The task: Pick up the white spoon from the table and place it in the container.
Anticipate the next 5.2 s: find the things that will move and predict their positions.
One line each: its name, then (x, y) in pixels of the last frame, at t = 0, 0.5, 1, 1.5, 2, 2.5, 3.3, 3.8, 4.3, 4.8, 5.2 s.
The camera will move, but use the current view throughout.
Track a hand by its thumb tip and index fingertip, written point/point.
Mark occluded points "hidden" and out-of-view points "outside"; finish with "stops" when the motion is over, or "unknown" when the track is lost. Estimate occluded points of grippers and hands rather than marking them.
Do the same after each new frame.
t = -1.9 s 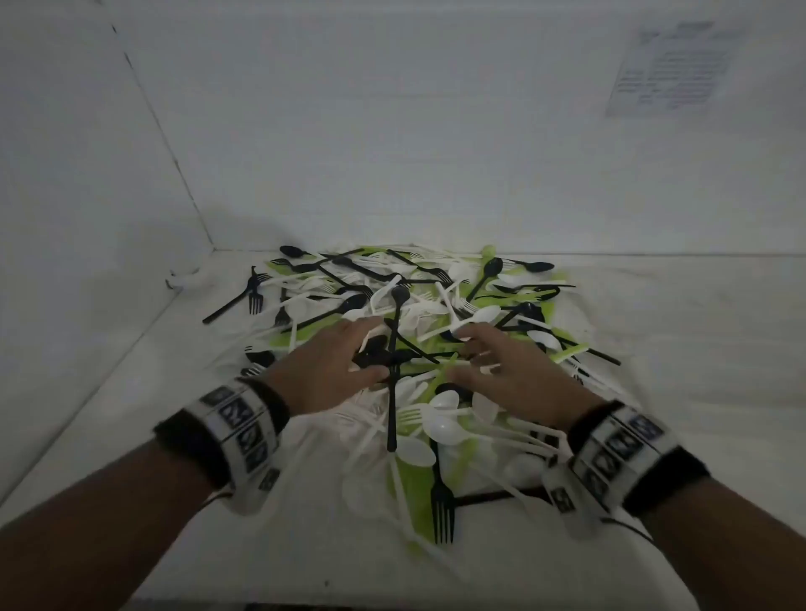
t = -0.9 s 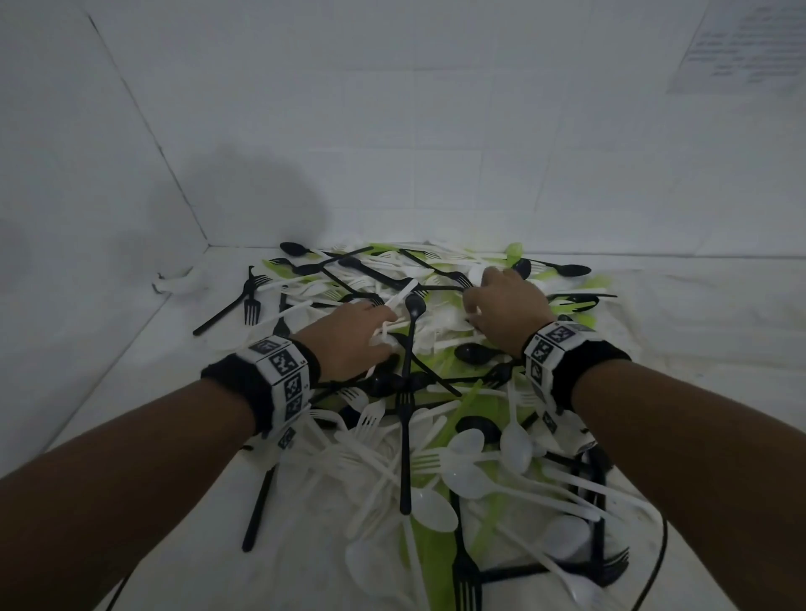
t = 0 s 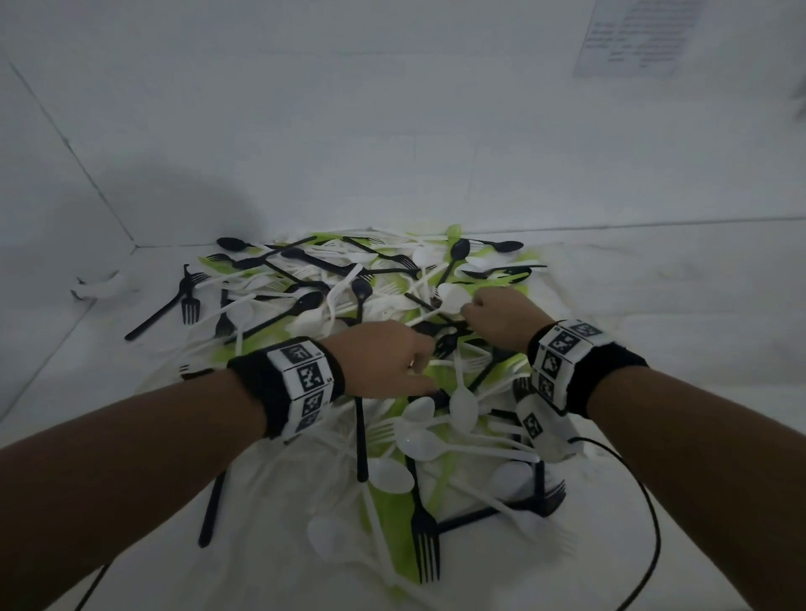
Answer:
bunch of white plastic spoons: (416, 363) (462, 408) (501, 324) (417, 413) (391, 478) (420, 417) (385, 343) (367, 314) (432, 523) (387, 476) (333, 410)
bunch of white plastic spoons and forks: (456, 299) (491, 302) (521, 320) (471, 379) (436, 374) (421, 363) (475, 247) (434, 332) (436, 417) (430, 363) (395, 339)
left hand: (434, 384)/(410, 373) (442, 377)/(464, 372) (491, 335)/(481, 340) (416, 434)/(394, 429) (397, 497)/(387, 479) (402, 430)/(396, 419) (384, 360)/(390, 364) (383, 333)/(367, 334) outside/(425, 523) (394, 526)/(399, 461) (318, 426)/(337, 420)
right hand: (467, 306)/(488, 318) (501, 329)/(515, 316) (533, 335)/(538, 345) (470, 412)/(478, 412) (453, 397)/(453, 402) (431, 395)/(438, 393) (479, 243)/(481, 234) (442, 346)/(445, 357) (446, 456)/(466, 437) (427, 390)/(454, 389) (392, 362)/(408, 346)

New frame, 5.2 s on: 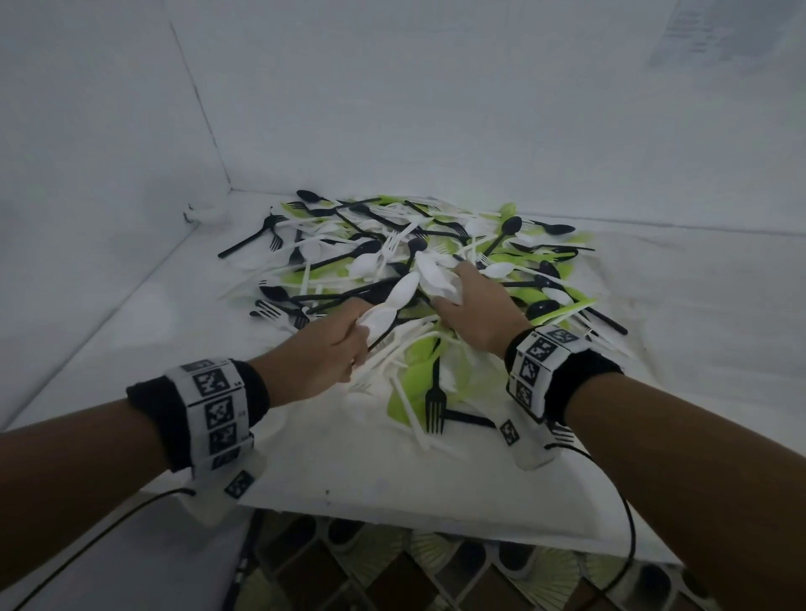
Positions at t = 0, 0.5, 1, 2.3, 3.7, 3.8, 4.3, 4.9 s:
bunch of white plastic spoons: (382, 315) (311, 286) (255, 353) (309, 382) (271, 285) (286, 329) (303, 352) (317, 293)
bunch of white plastic spoons and forks: (440, 277) (387, 272) (335, 294) (342, 332) (357, 272) (349, 275) (337, 284) (371, 254)
left hand: (368, 326)/(384, 323) (312, 307)/(318, 322) (241, 375)/(225, 387) (263, 409)/(315, 399) (303, 299)/(278, 302) (294, 349)/(278, 344) (290, 378)/(268, 368) (298, 307)/(285, 307)
right hand: (435, 295)/(450, 286) (394, 286)/(408, 297) (347, 314)/(355, 307) (343, 372)/(374, 367) (357, 291)/(375, 290) (349, 297)/(363, 295) (334, 304)/(348, 290) (375, 274)/(379, 269)

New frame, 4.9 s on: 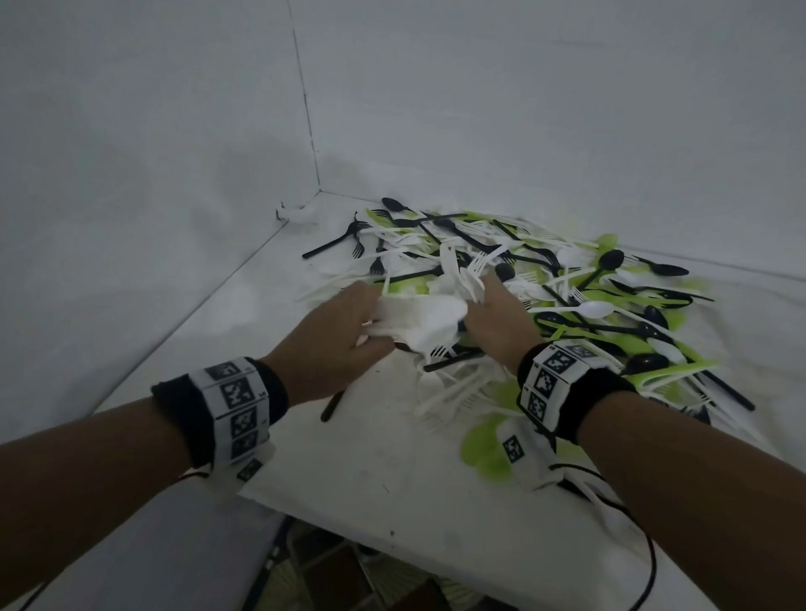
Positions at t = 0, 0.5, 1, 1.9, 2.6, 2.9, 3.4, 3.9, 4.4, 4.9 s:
bunch of white plastic spoons: (409, 317) (423, 236) (352, 260) (385, 279) (437, 337) (436, 310) (461, 217) (634, 308) (592, 353) (612, 348)
bunch of white plastic spoons and forks: (462, 277) (521, 299) (431, 348) (449, 309) (512, 274) (539, 289) (614, 328) (640, 416) (623, 416) (742, 328)
left hand: (389, 329)/(375, 328) (438, 254)/(439, 261) (378, 267)/(373, 296) (399, 305)/(390, 318) (435, 367)/(408, 368) (425, 338)/(420, 340) (471, 236)/(451, 245) (600, 318)/(616, 292) (557, 357)/(568, 350) (614, 378)/(587, 370)
right hand: (464, 300)/(467, 294) (509, 325)/(521, 325) (451, 364)/(447, 358) (453, 326)/(467, 300) (510, 294)/(520, 290) (536, 311)/(542, 318) (615, 356)/(622, 369) (617, 500)/(641, 485) (612, 463)/(634, 449) (675, 351)/(682, 365)

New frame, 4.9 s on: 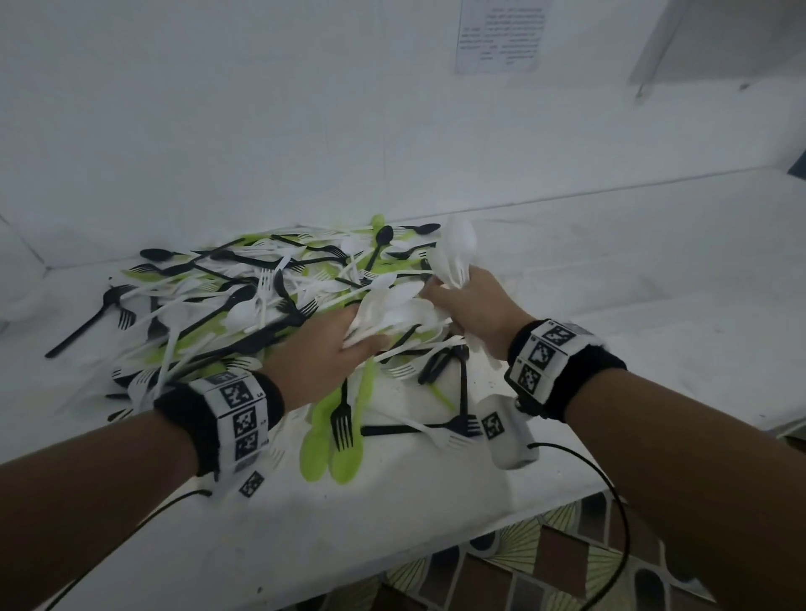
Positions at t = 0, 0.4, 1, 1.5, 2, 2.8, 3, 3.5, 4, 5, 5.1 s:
bunch of white plastic spoons: (382, 312) (406, 286) (403, 272) (374, 272) (366, 260) (387, 288) (384, 283) (363, 266) (379, 274) (375, 268) (381, 273)
bunch of white plastic spoons and forks: (455, 258) (464, 250) (473, 252) (444, 254) (443, 254) (440, 254) (433, 253) (427, 255) (428, 254) (445, 256) (441, 256)
left hand: (391, 335)/(374, 338) (406, 311)/(388, 283) (422, 304)/(412, 318) (396, 285)/(399, 283) (386, 284)/(388, 294) (401, 283)/(405, 308) (399, 278)/(411, 309) (375, 270)/(386, 297) (366, 276)/(381, 288) (388, 285)/(405, 294) (397, 291)/(406, 305)
right hand: (425, 294)/(436, 301) (434, 287)/(441, 285) (434, 256)/(438, 274) (406, 269)/(418, 282) (411, 263)/(412, 272) (409, 254)/(417, 272) (403, 251)/(401, 265) (400, 254)/(403, 268) (403, 248)/(399, 262) (420, 252)/(415, 267) (412, 253)/(408, 270)

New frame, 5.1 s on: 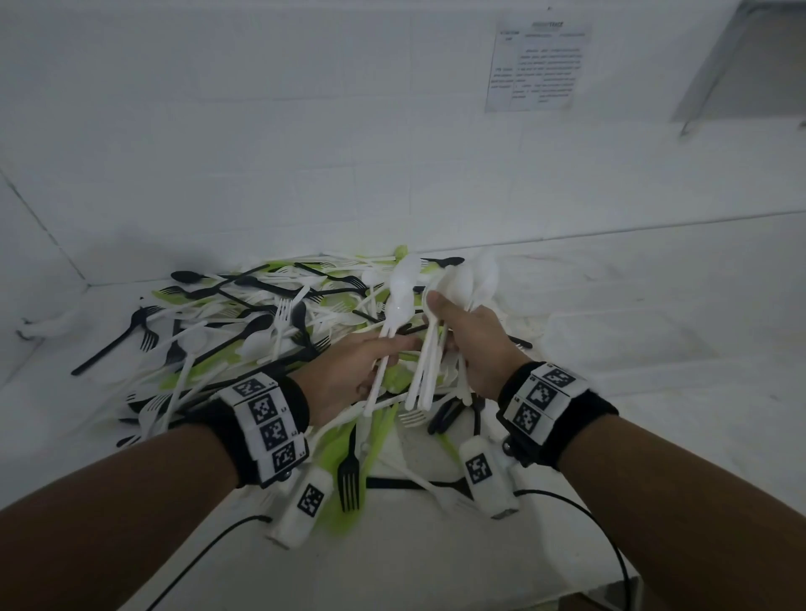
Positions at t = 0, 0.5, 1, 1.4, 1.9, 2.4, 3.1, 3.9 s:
bunch of white plastic spoons: (394, 315) (396, 302) (415, 348) (405, 337) (386, 334) (396, 339) (367, 327) (385, 340)
bunch of white plastic spoons and forks: (458, 300) (471, 299) (454, 303) (445, 310) (449, 306) (444, 314) (447, 311) (407, 317)
left hand: (410, 336)/(419, 349) (381, 326)/(390, 338) (403, 330)/(411, 337) (417, 344)/(432, 316) (394, 319)/(399, 314) (426, 316)/(414, 314) (369, 311)/(368, 302) (397, 330)/(400, 322)
right hand: (428, 296)/(424, 312) (443, 293)/(443, 312) (413, 303)/(419, 325) (401, 320)/(404, 328) (424, 324)/(423, 325) (409, 339)/(404, 343) (412, 311)/(441, 314) (395, 352)/(375, 323)

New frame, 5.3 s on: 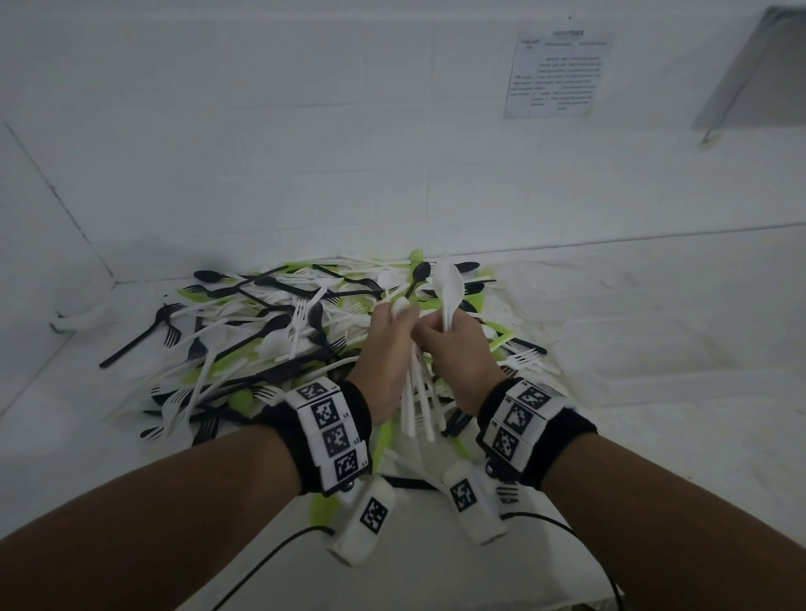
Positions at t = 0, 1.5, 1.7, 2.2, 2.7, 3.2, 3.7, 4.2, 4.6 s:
bunch of white plastic spoons: (405, 346) (380, 353) (380, 361) (344, 363) (345, 363) (375, 359) (466, 314) (618, 343) (606, 352)
bunch of white plastic spoons and forks: (447, 302) (391, 342) (380, 361) (344, 363) (345, 363) (375, 359) (466, 314) (618, 343) (606, 352)
left hand: (418, 306)/(416, 306) (375, 338)/(378, 317) (387, 327)/(386, 325) (340, 341)/(343, 322) (350, 323)/(342, 325) (372, 333)/(365, 313) (462, 309)/(461, 295) (606, 354)/(599, 336) (589, 359)/(586, 336)
right hand: (414, 329)/(420, 341) (396, 344)/(375, 328) (380, 342)/(362, 332) (392, 396)/(405, 380) (409, 347)/(400, 333) (371, 353)/(392, 347) (496, 330)/(497, 329) (648, 354)/(634, 345) (633, 353)/(628, 352)

